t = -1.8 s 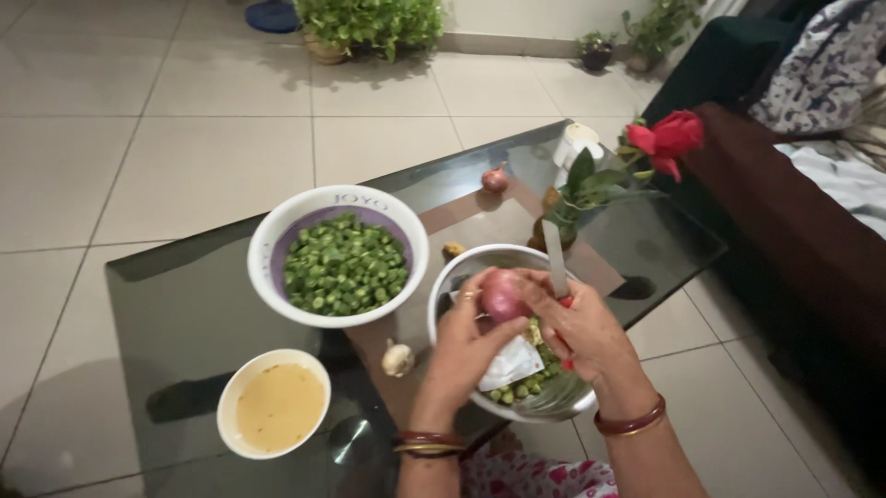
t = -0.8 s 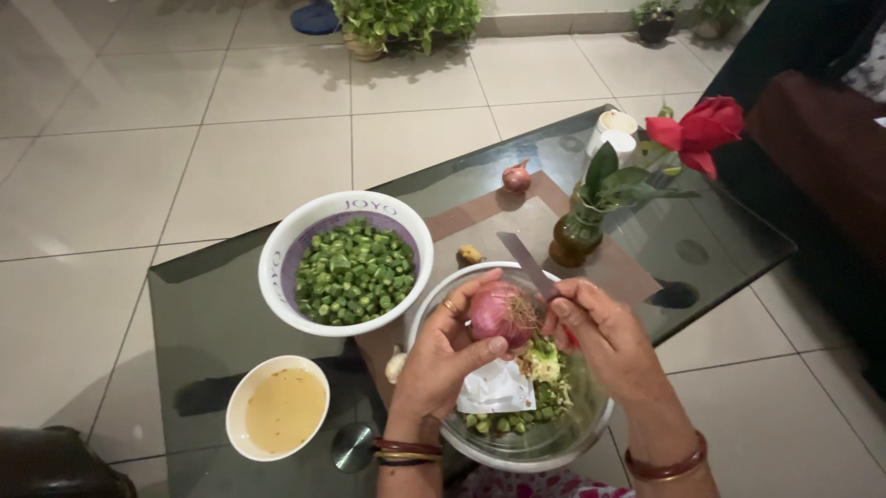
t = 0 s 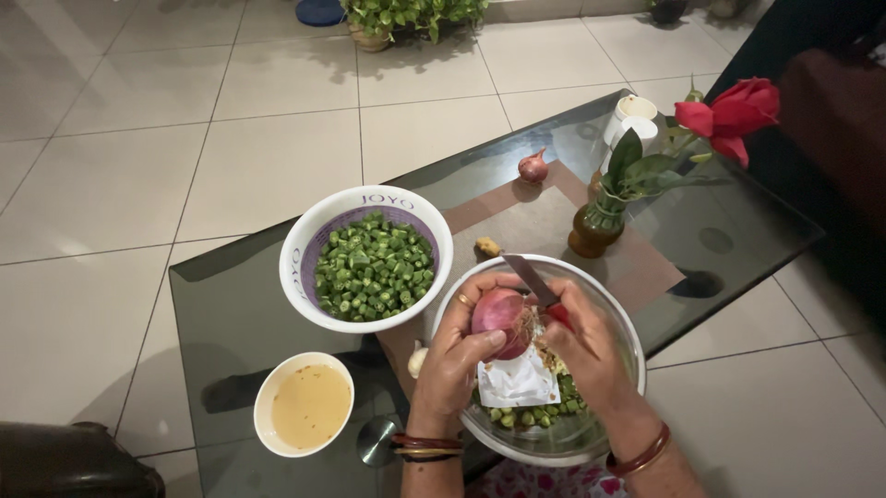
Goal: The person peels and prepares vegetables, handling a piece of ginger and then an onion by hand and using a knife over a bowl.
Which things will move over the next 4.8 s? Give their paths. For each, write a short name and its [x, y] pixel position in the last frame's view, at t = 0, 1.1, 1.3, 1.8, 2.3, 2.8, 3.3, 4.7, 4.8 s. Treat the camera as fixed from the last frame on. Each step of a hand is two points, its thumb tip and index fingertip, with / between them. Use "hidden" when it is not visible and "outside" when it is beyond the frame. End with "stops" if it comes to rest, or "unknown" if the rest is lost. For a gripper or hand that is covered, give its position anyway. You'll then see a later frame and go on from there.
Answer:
large red onion: [503, 321] [511, 342] [508, 341] [503, 348] [505, 347] [500, 351] [500, 343] [492, 302] [486, 302]
red-handled knife: [544, 295] [528, 317] [525, 317] [530, 330] [522, 325] [515, 332] [513, 320] [507, 404] [515, 393]
left hand: [500, 337]/[513, 286] [488, 307]/[514, 302] [477, 310]/[504, 302] [472, 300]/[513, 310] [474, 302]/[506, 303] [488, 300]/[520, 318] [473, 298]/[511, 301] [463, 283]/[483, 282] [460, 286]/[477, 281]
right hand: [545, 320]/[534, 299] [510, 368]/[553, 345] [510, 365]/[549, 348] [508, 364]/[548, 350] [512, 359]/[533, 351] [501, 372]/[534, 343] [503, 349]/[534, 349] [504, 418]/[541, 392] [524, 411]/[549, 388]

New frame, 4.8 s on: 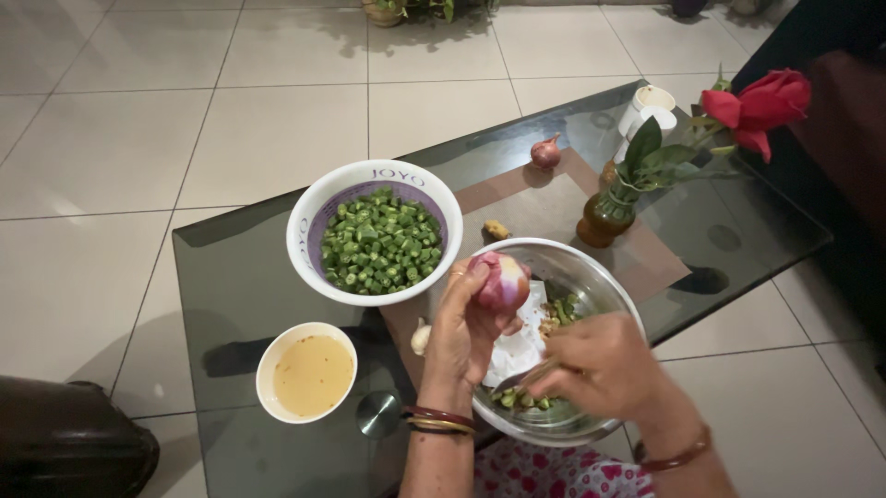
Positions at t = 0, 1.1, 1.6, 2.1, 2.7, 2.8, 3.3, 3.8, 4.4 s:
large red onion: [500, 282] [532, 305] [545, 303] [555, 304] [537, 315] [516, 304] [494, 279] [531, 292] [543, 314]
red-handled knife: [523, 375] [590, 319] [622, 276] [653, 278] [663, 275] [656, 301] [578, 294] [594, 314] [584, 317]
left hand: [474, 265]/[491, 261] [517, 288]/[527, 280] [559, 332]/[542, 270] [539, 324]/[538, 282] [515, 299]/[537, 277] [490, 292]/[521, 270] [476, 279]/[486, 246] [523, 325]/[518, 250] [547, 366]/[545, 271]
right hand: [532, 392]/[558, 371] [562, 337]/[584, 304] [582, 305]/[579, 288] [625, 263]/[624, 261] [637, 266]/[639, 259] [652, 263]/[655, 256] [567, 328]/[570, 282] [589, 291]/[576, 276] [556, 353]/[571, 321]

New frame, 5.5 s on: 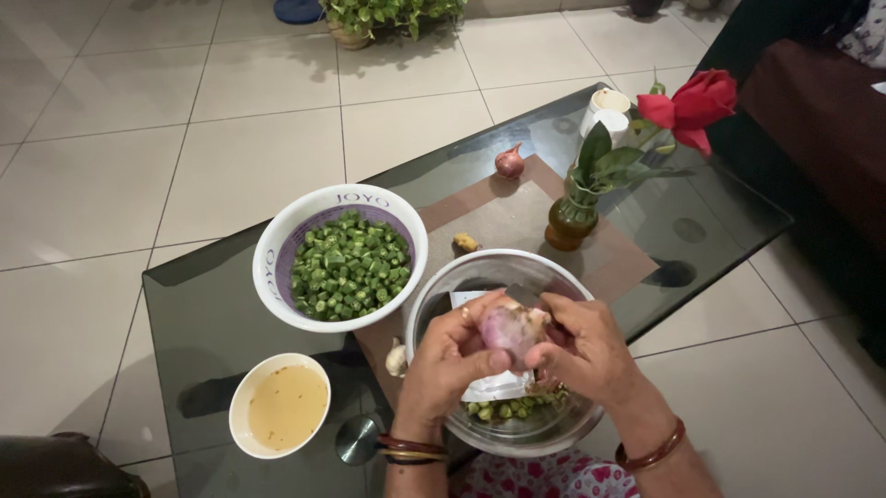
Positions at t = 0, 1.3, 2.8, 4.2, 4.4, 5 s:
large red onion: [509, 332] [501, 311] [443, 284] [511, 308] [524, 315] [476, 285]
red-handled knife: [548, 321] [535, 307] [545, 324] [572, 292] [577, 291] [547, 304]
left hand: [508, 363]/[509, 294] [515, 349]/[499, 274] [450, 320]/[413, 261] [512, 352]/[500, 275] [521, 358]/[513, 278] [501, 311]/[467, 268]
right hand: [532, 354]/[542, 330] [531, 322]/[529, 338] [528, 341]/[556, 321] [562, 304]/[545, 286] [550, 326]/[541, 290] [554, 305]/[544, 296]

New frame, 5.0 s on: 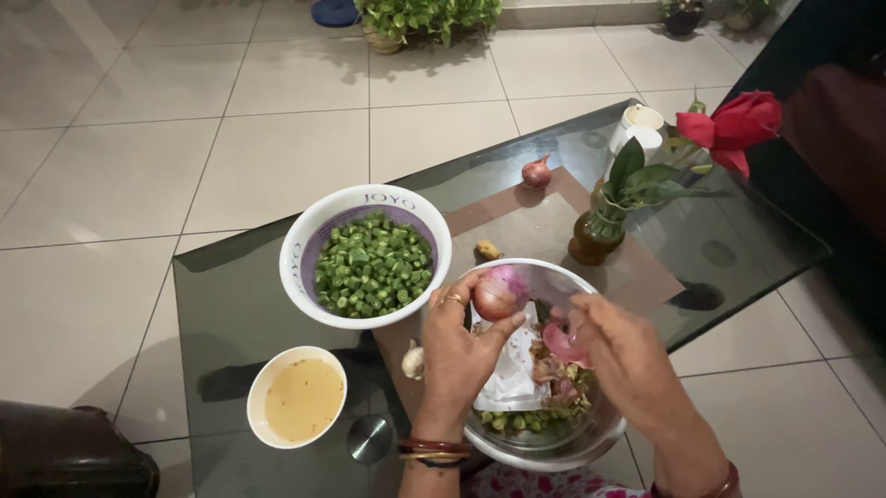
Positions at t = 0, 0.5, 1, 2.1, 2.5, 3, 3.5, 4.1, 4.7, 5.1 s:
large red onion: [500, 292] [491, 291] [504, 295] [524, 308] [526, 322] [530, 327] [518, 327] [527, 349] [524, 352] [516, 341]
red-handled knife: [570, 315] [532, 306] [536, 305] [589, 302] [586, 341] [577, 336] [644, 303] [601, 320] [610, 318] [593, 324]
left hand: [523, 320]/[492, 274] [514, 305]/[484, 272] [523, 316]/[491, 274] [541, 331]/[514, 283] [542, 347]/[521, 302] [539, 353]/[522, 302] [528, 356]/[518, 304] [538, 384]/[535, 323] [531, 384]/[539, 330] [533, 371]/[524, 316]
right hand: [578, 317]/[568, 308] [548, 332]/[548, 308] [548, 331]/[550, 309] [569, 321]/[568, 297] [556, 331]/[568, 310] [563, 328]/[574, 315] [593, 318]/[590, 313] [550, 354]/[550, 334] [563, 341]/[554, 333] [554, 341]/[549, 331]

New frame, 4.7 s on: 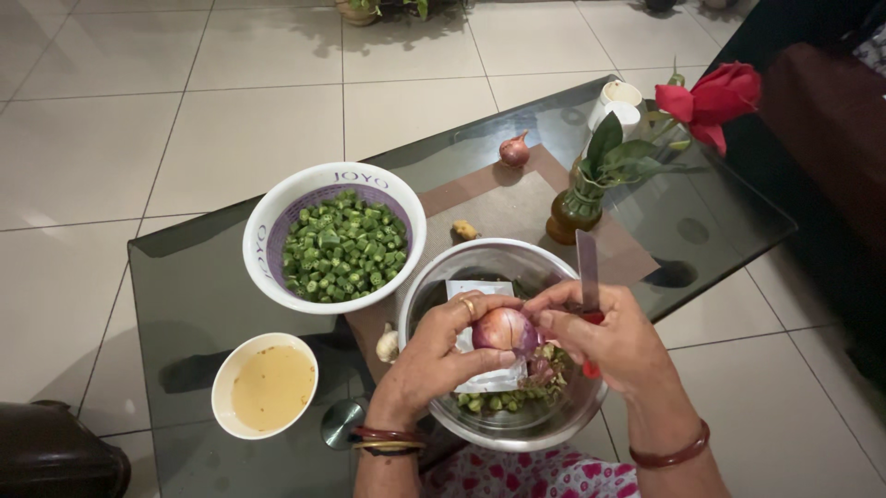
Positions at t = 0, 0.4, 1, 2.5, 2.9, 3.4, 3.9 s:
large red onion: [504, 333] [496, 323] [505, 319] [489, 328] [490, 335] [488, 321] [488, 307]
red-handled knife: [590, 297] [572, 304] [606, 282] [569, 303] [572, 307] [601, 290] [573, 302]
left hand: [511, 365]/[518, 310] [512, 353]/[503, 296] [508, 359]/[511, 288] [488, 363]/[498, 302] [494, 370]/[494, 311] [488, 361]/[496, 301] [488, 341]/[482, 283]
right hand: [543, 321]/[534, 313] [534, 322]/[529, 311] [566, 289]/[563, 294] [528, 338]/[523, 317] [530, 325]/[529, 320] [563, 285]/[556, 288] [528, 315]/[522, 296]

